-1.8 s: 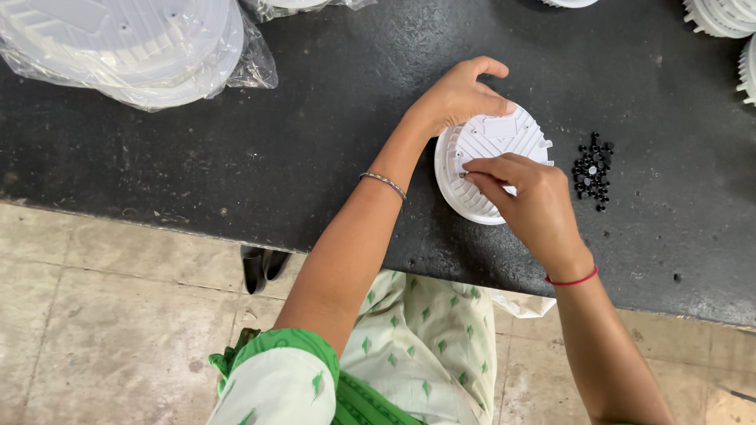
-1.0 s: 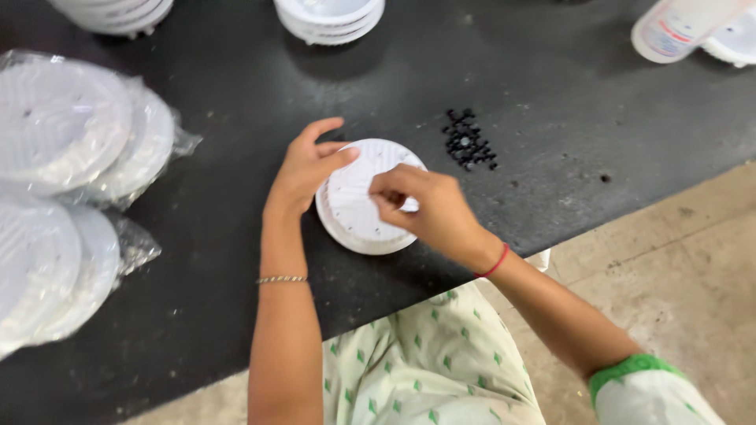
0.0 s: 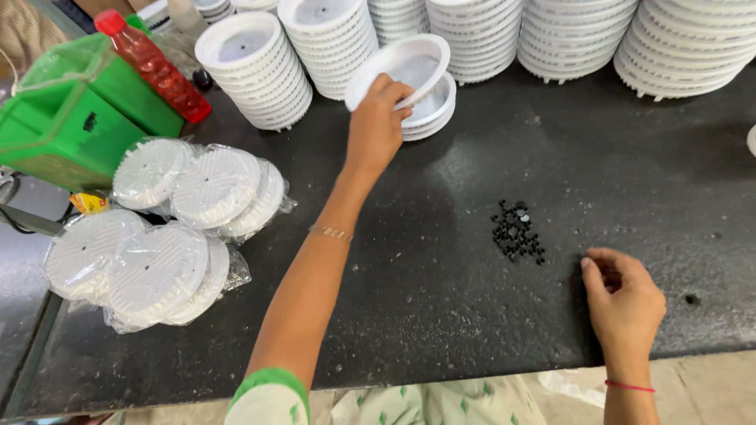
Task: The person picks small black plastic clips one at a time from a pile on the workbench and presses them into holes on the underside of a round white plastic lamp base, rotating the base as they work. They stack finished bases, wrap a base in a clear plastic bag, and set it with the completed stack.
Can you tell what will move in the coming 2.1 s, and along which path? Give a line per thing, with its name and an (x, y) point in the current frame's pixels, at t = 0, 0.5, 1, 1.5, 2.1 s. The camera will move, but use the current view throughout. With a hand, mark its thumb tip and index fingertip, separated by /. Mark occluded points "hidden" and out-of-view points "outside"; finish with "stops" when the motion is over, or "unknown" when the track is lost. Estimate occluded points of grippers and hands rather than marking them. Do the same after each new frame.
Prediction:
round white plastic lamp base: (398, 73) (411, 84) stops
round white plastic lamp base: (215, 185) (215, 185) (215, 185) (215, 185) (232, 166)
clear plastic bag: (216, 187) (216, 187) (216, 187) (216, 187) (235, 167)
left hand: (407, 110)/(410, 97) (418, 116)/(429, 102) (432, 117)/(439, 100) (256, 132)/(201, 128) (222, 139)/(179, 148)
right hand: (588, 261)/(596, 253) (589, 259)/(594, 253) (600, 248)/(604, 248) (596, 222)/(601, 220) (600, 238)/(602, 237)

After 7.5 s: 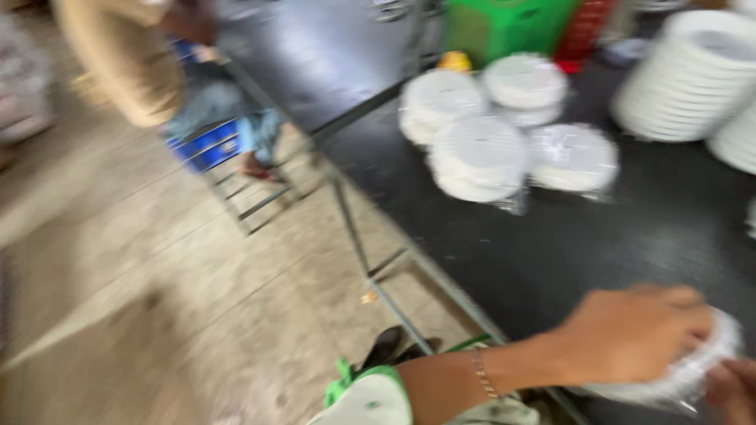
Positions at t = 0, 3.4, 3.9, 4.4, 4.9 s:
round white plastic lamp base: (676, 360) (705, 339) stops
clear plastic bag: (685, 364) outside outside outside hidden
left hand: (682, 354)/(699, 338) (752, 423)/(717, 404) outside (640, 357)/(642, 354) (589, 343)/(588, 338)
right hand: (712, 357)/(720, 353) outside outside outside outside

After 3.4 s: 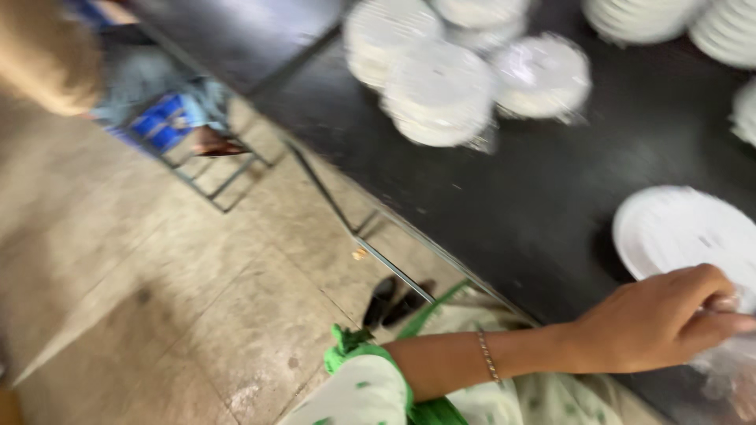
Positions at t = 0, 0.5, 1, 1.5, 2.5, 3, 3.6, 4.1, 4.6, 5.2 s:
round white plastic lamp base: (688, 242) (688, 242) (688, 242) (688, 242) (688, 242) (688, 242) (688, 242) (688, 242) (673, 254) (656, 244)
clear plastic bag: (726, 358) (684, 424) outside hidden hidden hidden hidden hidden hidden hidden
left hand: (731, 326)/(697, 312) outside (621, 279)/(622, 275) (571, 271)/(570, 266) unknown
right hand: (710, 357)/(749, 343) outside/(708, 405) outside (628, 410)/(644, 411) (636, 359)/(648, 361) (639, 371)/(652, 371) outside outside/(739, 407) (705, 336)/(742, 325) (668, 320)/(728, 307)

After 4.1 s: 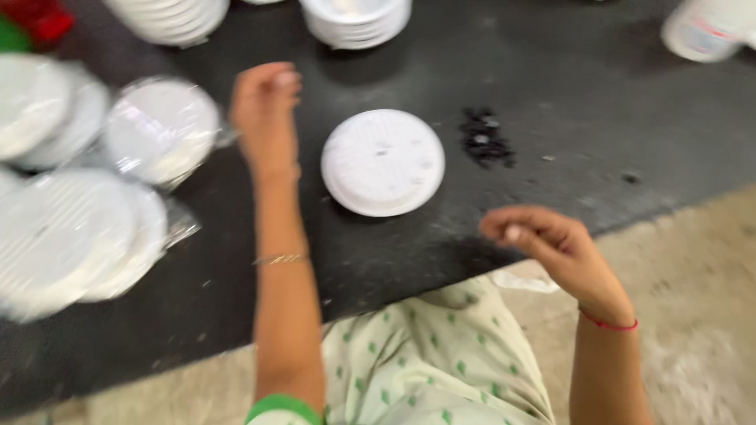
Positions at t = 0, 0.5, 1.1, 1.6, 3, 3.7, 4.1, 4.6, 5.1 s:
left hand: (286, 80)/(284, 75) (336, 107)/(341, 104) (358, 127)/(351, 114) (357, 126)/(349, 114) (360, 127)/(352, 115) (363, 128)/(356, 113) (369, 127)/(360, 113) stops
right hand: (509, 235)/(490, 222) (444, 196)/(449, 172) (423, 206)/(435, 166) (424, 208)/(436, 166) (427, 209)/(438, 167) (429, 208)/(440, 167) (436, 209)/(443, 170) (519, 163)/(524, 155) (518, 175)/(519, 166)

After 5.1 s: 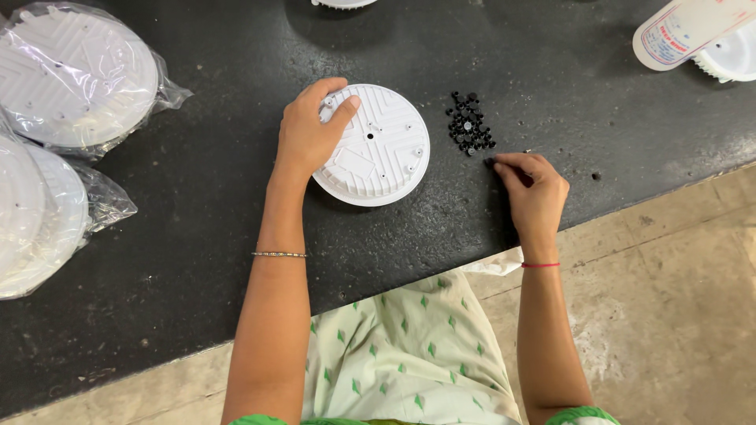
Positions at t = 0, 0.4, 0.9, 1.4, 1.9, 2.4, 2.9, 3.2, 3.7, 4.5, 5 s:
small black plastic clip: (490, 162) (489, 157) (385, 126) (376, 130) (372, 131) hidden hidden hidden hidden (371, 134) (371, 134)
left hand: (354, 101)/(342, 83) (360, 100)/(346, 80) (372, 93)/(358, 78) (376, 92)/(362, 78) (376, 92)/(360, 77) (370, 94)/(358, 79) (367, 93)/(354, 80) (368, 93)/(356, 81) (370, 89)/(357, 78) (321, 71)/(320, 69) (323, 75)/(322, 73)
right hand: (498, 166)/(500, 156) (496, 161)/(501, 152) (401, 130)/(395, 116) (390, 130)/(382, 116) (398, 137)/(381, 124) (421, 138)/(386, 135) (419, 134)/(386, 137) (435, 136)/(390, 137) (430, 142)/(384, 138) (549, 171)/(554, 157) (529, 157)/(528, 147)

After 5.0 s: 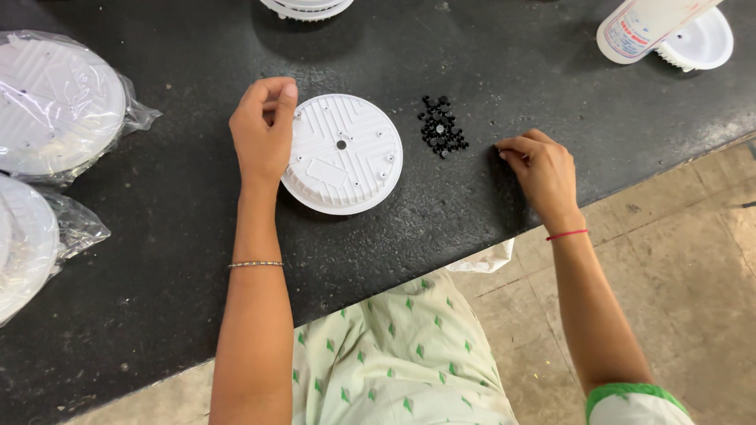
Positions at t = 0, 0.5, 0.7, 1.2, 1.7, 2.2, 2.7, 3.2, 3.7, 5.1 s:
tiny silver metal piece: (499, 150) (463, 146) (424, 147) (400, 153) (397, 152) (397, 153) (397, 153) (397, 164) (393, 167) hidden
left hand: (292, 87)/(292, 85) (299, 84)/(298, 82) (297, 81)/(296, 79) (300, 77)/(298, 78) (323, 93)/(314, 89) (326, 98)/(317, 94) (326, 99)/(317, 93) (327, 98)/(318, 92) (328, 97)/(319, 93) (303, 88)/(310, 87)
right hand: (504, 154)/(501, 145) (469, 148)/(471, 137) (434, 148)/(430, 137) (406, 154)/(407, 145) (404, 152)/(403, 142) (405, 157)/(401, 143) (403, 154)/(405, 145) (405, 165)/(404, 155) (401, 167)/(401, 160) (400, 164)/(405, 153)

